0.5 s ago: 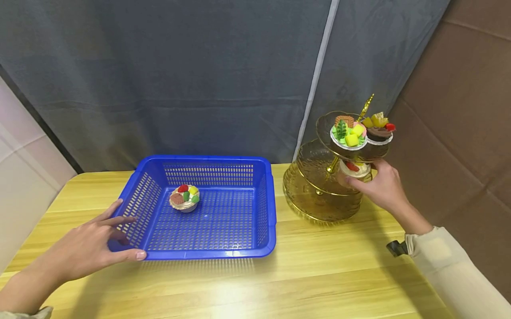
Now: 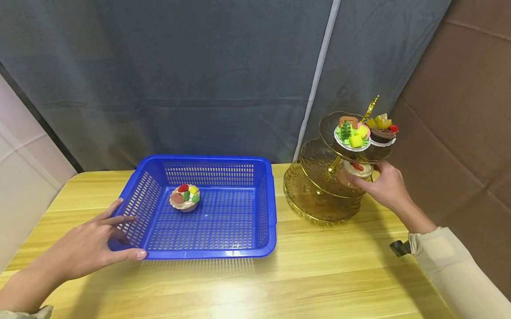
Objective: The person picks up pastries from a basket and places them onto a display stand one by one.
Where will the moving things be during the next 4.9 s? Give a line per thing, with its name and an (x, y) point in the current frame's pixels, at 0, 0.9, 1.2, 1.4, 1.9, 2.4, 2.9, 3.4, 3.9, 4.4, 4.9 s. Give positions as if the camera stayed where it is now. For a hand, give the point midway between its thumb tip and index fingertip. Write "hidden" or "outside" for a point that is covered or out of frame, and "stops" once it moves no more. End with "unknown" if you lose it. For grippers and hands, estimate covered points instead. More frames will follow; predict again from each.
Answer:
right hand: (344, 169) (352, 182) (327, 186) (305, 184) (269, 176) (238, 180) (213, 181) (191, 189) (179, 185) (172, 190) (172, 195)

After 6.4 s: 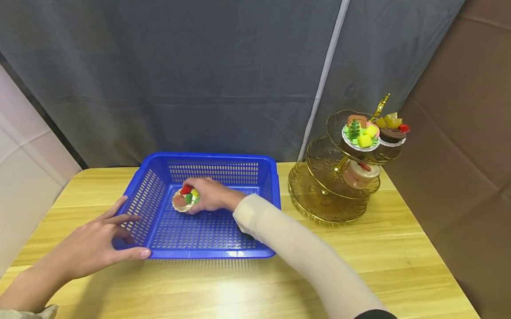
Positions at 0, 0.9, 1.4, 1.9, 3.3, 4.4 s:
cream tart with strawberry and biscuit: (186, 198) (197, 182) (231, 182) (266, 175) (326, 169) (335, 172)
right hand: (176, 199) (184, 183) (219, 182) (252, 174) (313, 166) (321, 168)

